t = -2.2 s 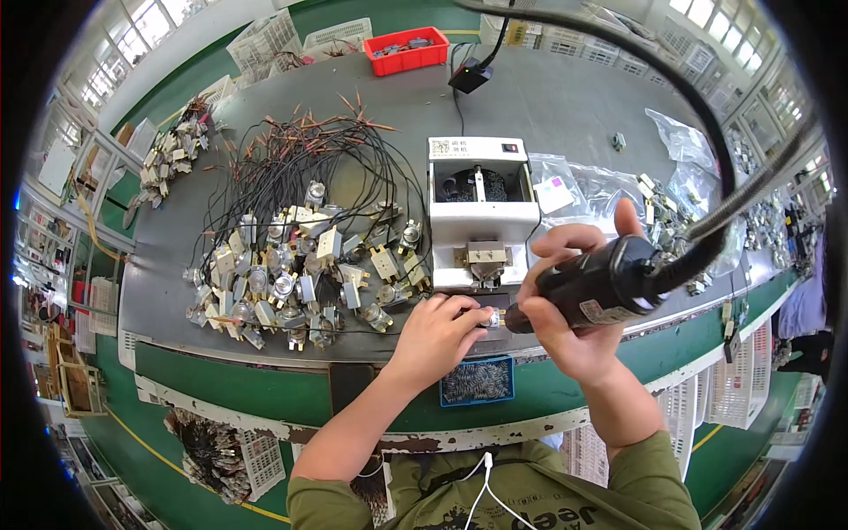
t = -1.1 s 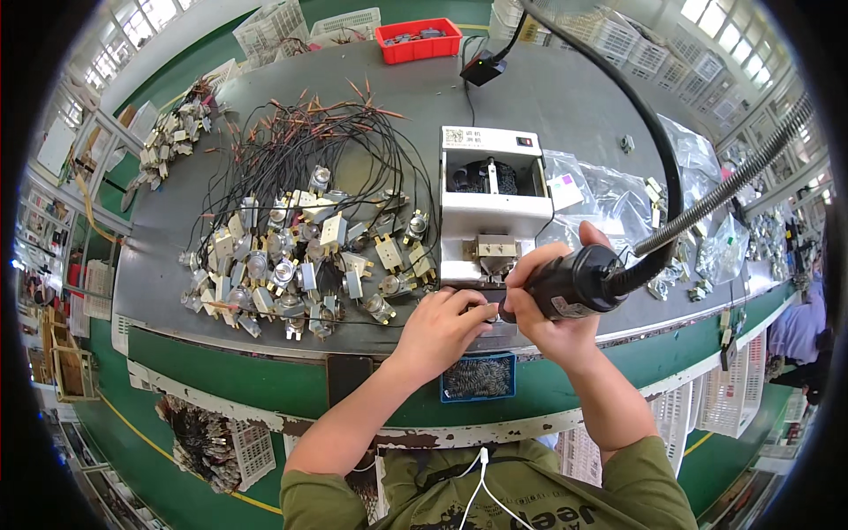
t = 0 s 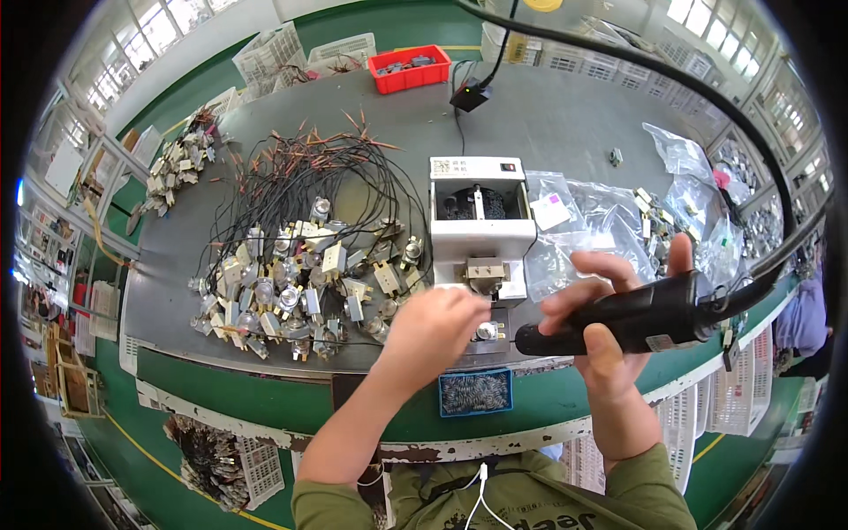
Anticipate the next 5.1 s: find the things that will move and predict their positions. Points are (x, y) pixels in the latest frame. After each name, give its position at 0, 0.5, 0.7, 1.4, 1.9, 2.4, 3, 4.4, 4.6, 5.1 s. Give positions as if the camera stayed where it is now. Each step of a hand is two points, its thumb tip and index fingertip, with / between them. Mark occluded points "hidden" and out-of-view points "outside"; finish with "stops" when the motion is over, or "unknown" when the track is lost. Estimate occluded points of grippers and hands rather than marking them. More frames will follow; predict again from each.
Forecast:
black electric screwdriver: (620, 321) (545, 303) (539, 305) (528, 323) (575, 297) (576, 204) stops
round metal thermostat cap with capillary wire: (488, 330) hidden hidden hidden hidden (456, 358) (458, 359) (456, 360) stops
left hand: (481, 317)/(481, 296) (479, 345)/(475, 322) (479, 345)/(474, 323) (480, 346)/(478, 327) (479, 345)/(482, 323) (450, 371)/(455, 346) (450, 373)/(454, 347) (447, 377)/(453, 348) (441, 379)/(446, 350) (443, 379)/(446, 351)
right hand: (582, 324)/(677, 223) (491, 312)/(568, 221) (483, 315)/(567, 221) (470, 326)/(519, 260) (513, 306)/(603, 212) (497, 344)/(494, 323) (542, 342)/(543, 332) (619, 282)/(623, 271) (602, 321)/(603, 305) (470, 398)/(474, 389)

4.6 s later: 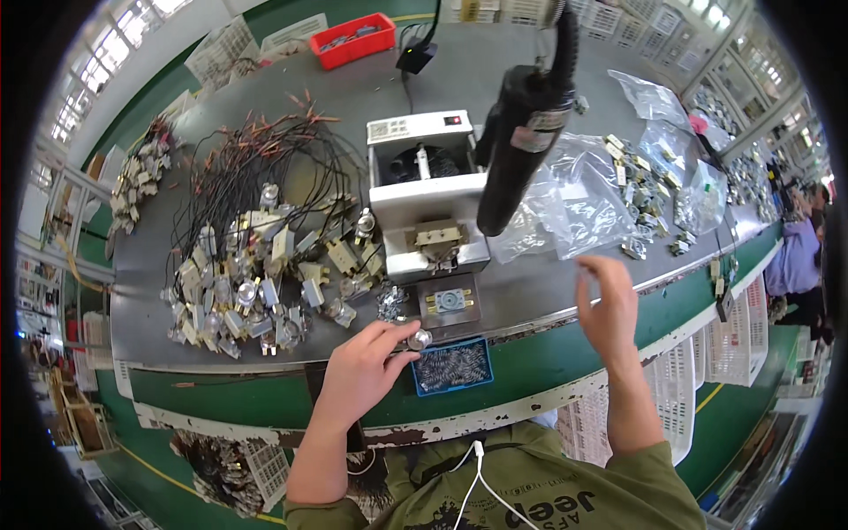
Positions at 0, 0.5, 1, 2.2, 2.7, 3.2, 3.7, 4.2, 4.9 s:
round metal thermostat cap with capillary wire: (420, 339) (421, 340) (421, 338) (431, 357) (454, 392) (452, 388) (444, 365) (437, 343) (449, 332)
left hand: (412, 357)/(413, 325) (414, 356)/(413, 326) (416, 355)/(416, 326) (422, 371)/(427, 339) (441, 406)/(455, 382) (440, 403)/(452, 379) (437, 382)/(447, 353) (432, 362)/(433, 331) (440, 354)/(440, 323)
right hand: (581, 278)/(580, 260) (448, 373)/(451, 363) (456, 361)/(446, 354) (463, 368)/(456, 356) (464, 369)/(457, 360) (469, 358)/(471, 348) (463, 308)/(458, 300) (465, 308)/(464, 299) (456, 346)/(452, 310)

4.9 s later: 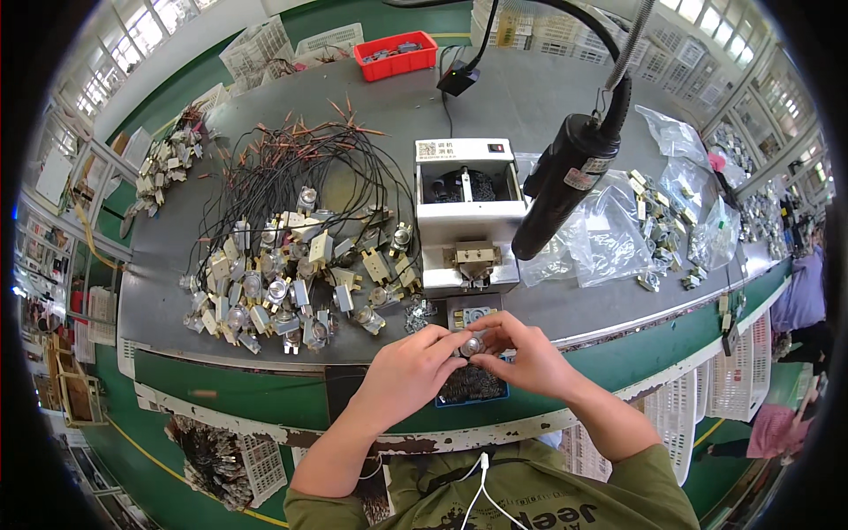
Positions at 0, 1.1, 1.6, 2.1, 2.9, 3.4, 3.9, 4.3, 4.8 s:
black electric screwdriver: (564, 183) (559, 249) (546, 290) (543, 284) (551, 286) (538, 283) (512, 296) (511, 288) (571, 236)
round metal thermostat cap with capillary wire: (472, 346) (477, 317) hidden hidden hidden hidden hidden hidden (483, 318)
left hand: (461, 366)/(465, 337) (475, 333)/(465, 316) (472, 333)/(470, 311) (473, 331)/(466, 313) (479, 332)/(473, 314) (475, 330)/(471, 308) (472, 332)/(467, 314) (470, 333)/(467, 314) (475, 333)/(477, 308)
right hand: (477, 360)/(476, 325) (625, 277)/(546, 159) (485, 298)/(581, 192) (485, 287)/(564, 200) (496, 293)/(574, 203) (477, 296)/(548, 196) (451, 306)/(499, 220) (448, 304)/(496, 211) (502, 232)/(597, 143)

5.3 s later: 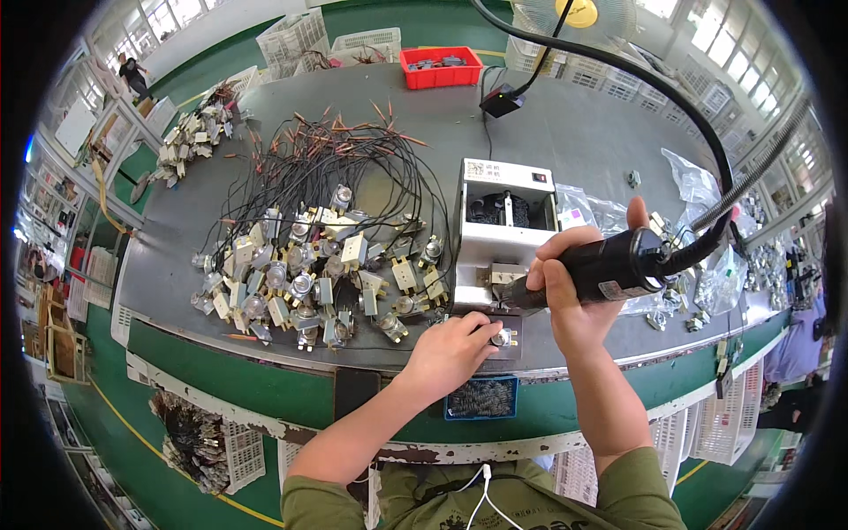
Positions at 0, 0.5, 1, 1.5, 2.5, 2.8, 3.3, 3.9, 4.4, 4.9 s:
black electric screwdriver: (594, 272) (569, 251) (578, 275) (597, 305) (580, 308) (575, 310) (611, 330) (565, 246) stops
rectangular thermostat body: (504, 338) (503, 336) (503, 339) (501, 339) (499, 338) (498, 336) (503, 345) (484, 356) (441, 377) hidden
left hand: (493, 351)/(497, 329) (492, 351)/(497, 328) (495, 354)/(495, 330) (493, 351)/(492, 327) (491, 352)/(496, 327) (491, 351)/(495, 326) (491, 357)/(505, 338) (481, 376)/(491, 346) (422, 392)/(420, 360) (249, 463)/(232, 455)
right hand: (538, 263)/(623, 193) (507, 292)/(541, 185) (526, 273)/(611, 200) (542, 300)/(624, 228) (524, 309)/(600, 238) (518, 311)/(594, 242) (547, 334)/(632, 249) (523, 381)/(567, 340) (480, 387)/(478, 356) (513, 368)/(513, 339)

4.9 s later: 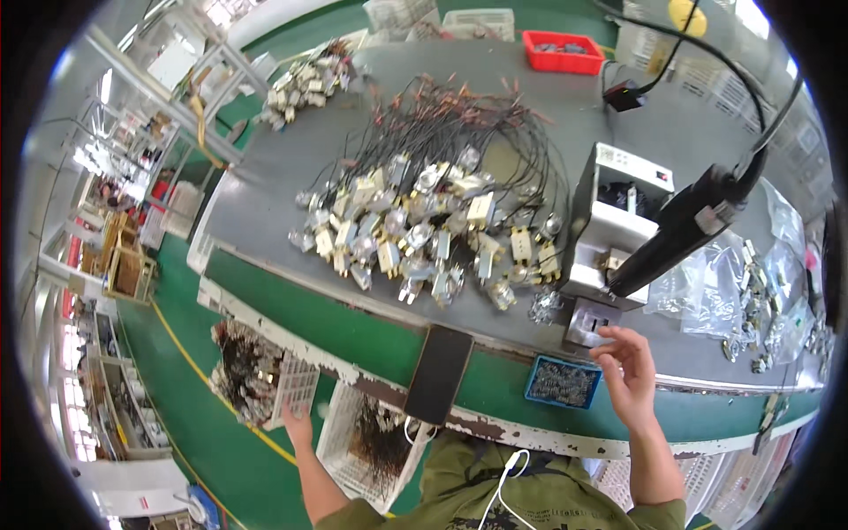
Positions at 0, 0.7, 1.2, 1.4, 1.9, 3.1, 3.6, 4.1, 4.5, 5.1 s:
black electric screwdriver: (680, 228) (680, 228) (680, 228) (680, 228) (680, 228) (680, 228) (724, 287) (706, 318) (691, 317) (687, 319)
rectangular thermostat body: hidden hidden (583, 358) (597, 401) (619, 349) (601, 328) stops
round metal thermostat cap with capillary wire: hidden hidden hidden hidden (609, 345) (600, 327) stops
left hand: (301, 400)/(286, 390) (469, 190)/(472, 168) (455, 294)/(483, 271) (486, 376)/(525, 361) (525, 344)/(539, 327) (581, 342)/(596, 324) (586, 341)/(599, 323) (588, 340)/(598, 322) (588, 341)/(595, 325) (587, 340)/(601, 321)
right hand: (605, 360)/(614, 331) (579, 364)/(578, 340) (565, 369)/(597, 295) (572, 425)/(559, 379) (610, 361)/(619, 330) (669, 303)/(718, 269) (724, 329)/(747, 217) (658, 312)/(742, 250) (646, 304)/(722, 251) (632, 312)/(707, 256)

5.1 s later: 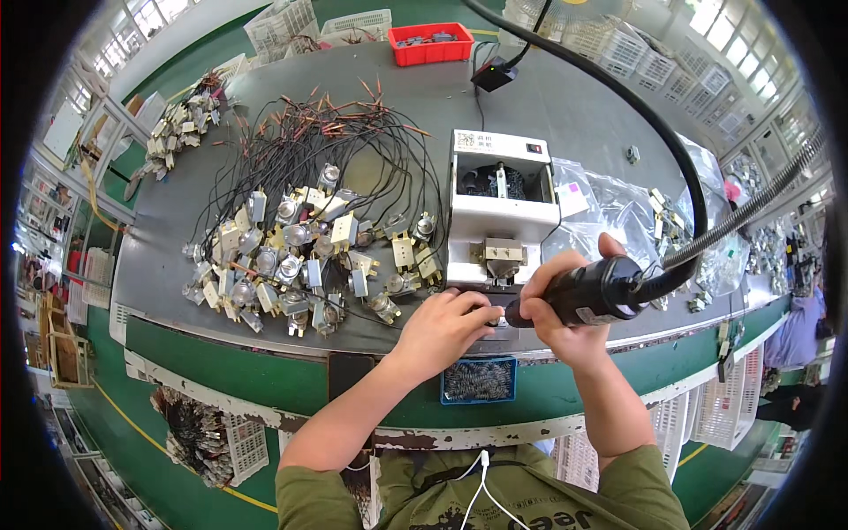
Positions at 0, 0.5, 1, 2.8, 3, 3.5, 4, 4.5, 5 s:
black electric screwdriver: (583, 294) (615, 301) (638, 309) (609, 255) (609, 194) stops
round metal thermostat cap with capillary wire: (497, 317) (496, 316) (495, 314) (479, 317) (471, 338) (460, 338) stops
left hand: (488, 332)/(497, 311) (498, 329)/(502, 315) (487, 282)/(492, 268) (472, 333)/(479, 305) (459, 352)/(468, 323) (447, 356)/(453, 328) stops
right hand: (517, 302)/(589, 225) (555, 310)/(655, 212) (599, 305)/(695, 220) (546, 267)/(656, 198) (521, 328)/(560, 295) (513, 350)/(515, 339) (492, 395)/(491, 385) (499, 395)/(492, 377) (626, 291)/(627, 269)

